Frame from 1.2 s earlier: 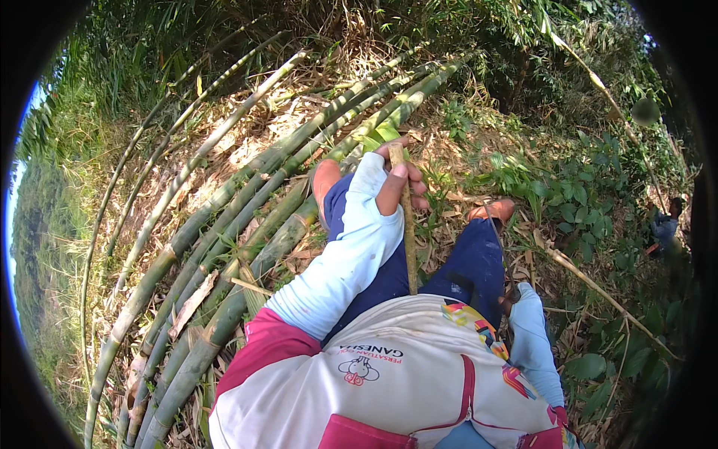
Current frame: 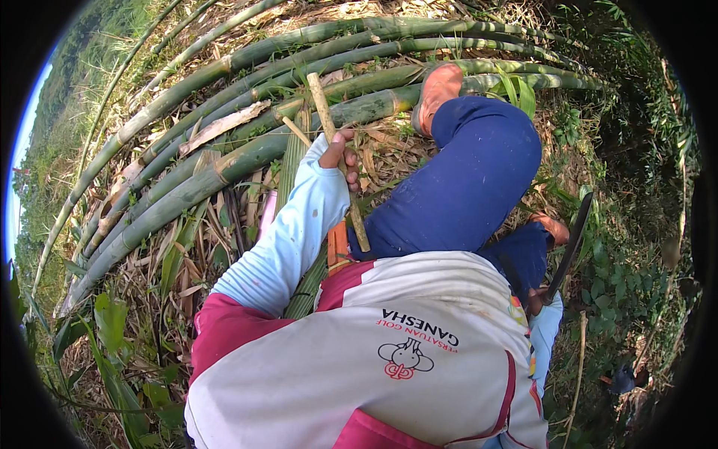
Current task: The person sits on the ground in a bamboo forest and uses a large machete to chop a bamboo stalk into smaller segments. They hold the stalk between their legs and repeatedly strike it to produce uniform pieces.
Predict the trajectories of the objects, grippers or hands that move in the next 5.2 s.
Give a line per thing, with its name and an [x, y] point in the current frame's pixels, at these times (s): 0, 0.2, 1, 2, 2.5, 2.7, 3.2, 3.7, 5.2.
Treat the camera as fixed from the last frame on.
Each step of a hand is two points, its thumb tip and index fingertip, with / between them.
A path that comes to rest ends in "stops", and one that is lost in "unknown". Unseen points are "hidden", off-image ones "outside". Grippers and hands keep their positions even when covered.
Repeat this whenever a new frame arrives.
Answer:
short yellowish bamboo stick: [339, 161] [280, 107] [299, 149] [471, 76] [536, 138] [531, 138] [525, 132] [504, 106] [545, 161]
short tan bamboo stick: [306, 140] [306, 140] [311, 147] [547, 48] [585, 136] [578, 145] [575, 153] [575, 146] [592, 182]
large machete: [568, 256] [576, 242] [571, 252] [580, 241] [612, 212] [611, 213] [606, 222] [608, 221] [588, 215]
left hand: [341, 134]/[349, 136] [295, 106]/[291, 109] [309, 146]/[303, 146] [503, 78]/[484, 5] [563, 122]/[561, 88] [558, 113]/[556, 85] [544, 94]/[546, 81] [509, 54]/[511, 47] [556, 79]/[569, 96]
right hand: [531, 291]/[537, 295] [541, 281]/[547, 284] [535, 287]/[540, 290] [527, 278]/[533, 282] [548, 245]/[547, 231] [545, 242]/[546, 235] [543, 252]/[542, 244] [544, 249]/[546, 243] [524, 262]/[533, 252]

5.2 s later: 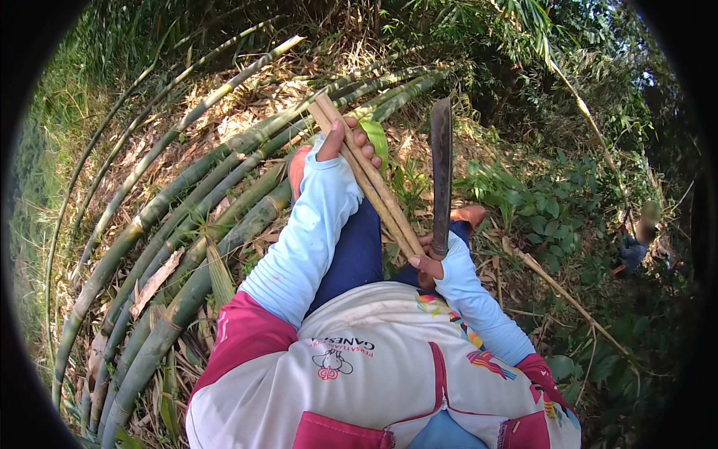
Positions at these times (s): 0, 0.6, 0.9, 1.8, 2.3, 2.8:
short yellowish bamboo stick: [362, 182] [364, 179] [365, 179] [368, 183] [353, 179] [334, 176]
short tan bamboo stick: [371, 174] [376, 172] [377, 172] [380, 176] [365, 173] [347, 170]
large machete: [441, 186] [444, 186] [446, 187] [446, 190] [463, 182] [480, 172]
left hand: [332, 122]/[352, 124] [348, 132]/[372, 134] [349, 132]/[372, 133] [356, 134]/[373, 138] [317, 127]/[337, 132] [283, 127]/[301, 132]
right hand: [411, 259]/[420, 246] [411, 260]/[420, 247] [412, 261]/[421, 247] [414, 262]/[422, 249] [420, 257]/[427, 238] [425, 246]/[427, 226]

